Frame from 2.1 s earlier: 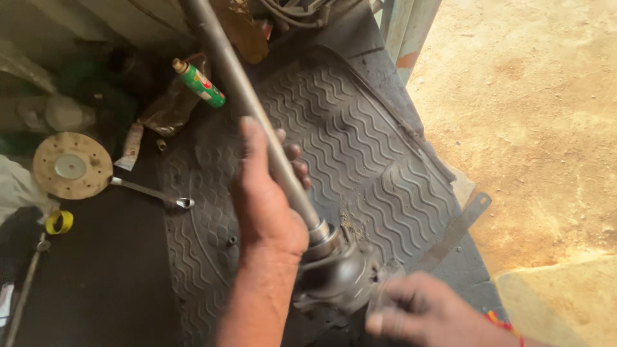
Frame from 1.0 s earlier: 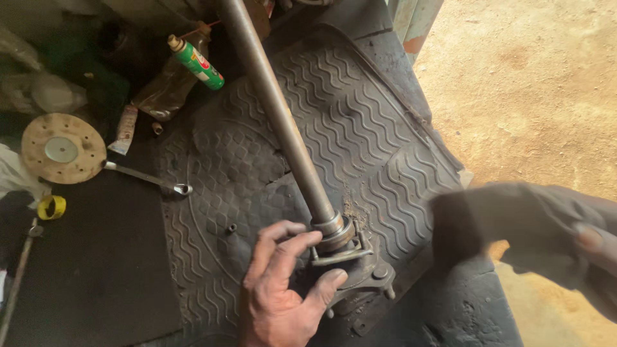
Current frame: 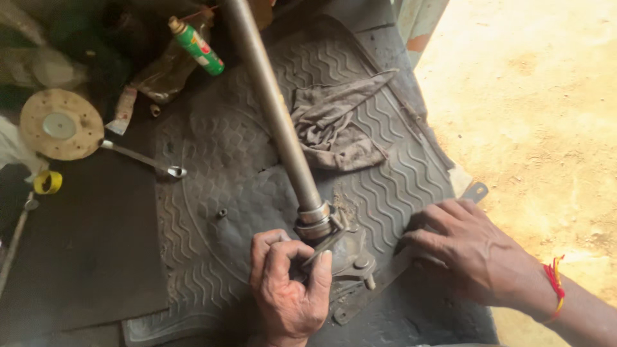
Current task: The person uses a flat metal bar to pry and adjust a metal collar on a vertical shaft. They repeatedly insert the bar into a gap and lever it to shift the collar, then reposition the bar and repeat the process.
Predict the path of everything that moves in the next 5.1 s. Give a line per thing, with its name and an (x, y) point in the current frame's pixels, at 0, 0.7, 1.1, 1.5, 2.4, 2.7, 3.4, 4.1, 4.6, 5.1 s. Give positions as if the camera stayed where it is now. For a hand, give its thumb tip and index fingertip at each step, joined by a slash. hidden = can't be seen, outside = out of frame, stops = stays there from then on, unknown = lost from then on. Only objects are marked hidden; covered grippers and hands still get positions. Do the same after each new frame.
steel axle shaft with collar and flanged hub: (291, 154) (289, 153) (298, 156) (284, 153) (301, 170) (306, 169) (298, 174) (293, 169) (300, 172) (295, 177)
long flat metal bar: (405, 258) (429, 261) (459, 264) (522, 288) (473, 227) (474, 225) (543, 232) (497, 184) (474, 180) (487, 213)
left hand: (329, 254)/(309, 251) (329, 251)/(310, 257) (333, 248)/(312, 253) (322, 246)/(303, 252) (336, 264)/(318, 269) (343, 268)/(325, 274) (331, 257)/(312, 260) (330, 253)/(313, 257) (333, 255)/(315, 258) (326, 252)/(308, 255)
right hand: (427, 267)/(407, 245) (452, 283)/(443, 259) (491, 277)/(485, 251) (522, 284)/(522, 274) (506, 255)/(502, 230) (525, 253)/(511, 227) (467, 253)/(453, 239) (420, 230)/(428, 223) (415, 223)/(421, 218) (414, 241)/(409, 232)

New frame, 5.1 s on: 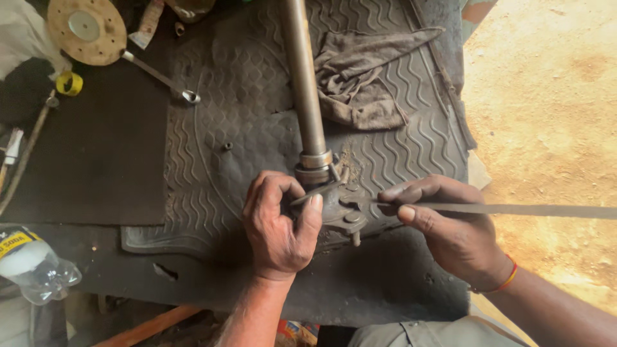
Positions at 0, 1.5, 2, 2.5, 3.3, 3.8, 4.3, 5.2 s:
long flat metal bar: (492, 209) (512, 277) (518, 236) (517, 198) (515, 178) (522, 166) (525, 151) (503, 148)
right hand: (408, 213)/(406, 203) (380, 236)/(372, 222) (385, 225)/(377, 215) (395, 214)/(393, 212) (387, 198)/(389, 198) (392, 189)/(391, 190) (391, 186)/(391, 189) (383, 171)/(381, 169)

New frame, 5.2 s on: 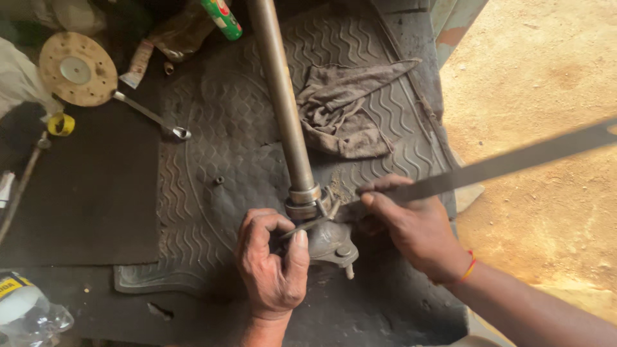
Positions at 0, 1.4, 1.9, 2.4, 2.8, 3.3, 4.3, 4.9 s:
steel axle shaft with collar and flanged hub: (292, 140) (292, 141) (293, 145) (291, 148) (288, 153) (287, 156) (291, 154) (280, 144)
long flat metal bar: (482, 171) (473, 178) (453, 192) (423, 248) (423, 249) (403, 266) (446, 280) (378, 303)
left hand: (302, 233)/(290, 229) (303, 235)/(290, 231) (299, 238)/(290, 232) (278, 235)/(287, 229) (271, 236)/(283, 230) (265, 240)/(283, 230) (259, 237)/(283, 231) (241, 227)/(280, 210)
right hand: (370, 198)/(368, 195) (374, 214)/(367, 211) (378, 231)/(369, 224) (365, 274)/(351, 262) (360, 272)/(352, 267) (340, 286)/(331, 267) (341, 292)/(327, 279) (313, 283)/(303, 264)

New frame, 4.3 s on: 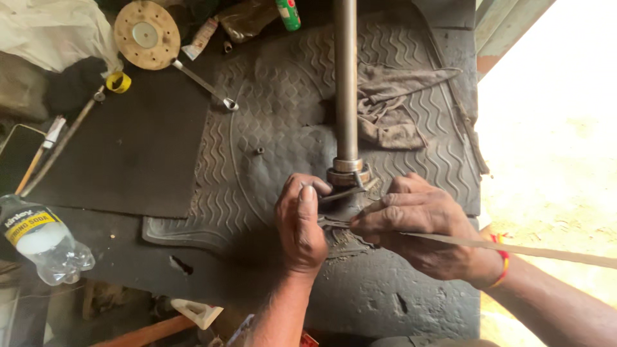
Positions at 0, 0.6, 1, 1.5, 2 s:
steel axle shaft with collar and flanged hub: (347, 120) (339, 110) (346, 111) (351, 112) (358, 111)
long flat metal bar: (477, 244) (417, 252) (398, 283) (412, 279) (398, 282)
left hand: (305, 189)/(323, 191) (291, 177)/(323, 172) (307, 186)/(323, 168) (331, 190)/(333, 172) (336, 200)/(332, 185)
right hand: (375, 248)/(364, 233) (350, 237)/(345, 216) (351, 238)/(352, 221) (370, 237)/(374, 220) (364, 229)/(367, 213)

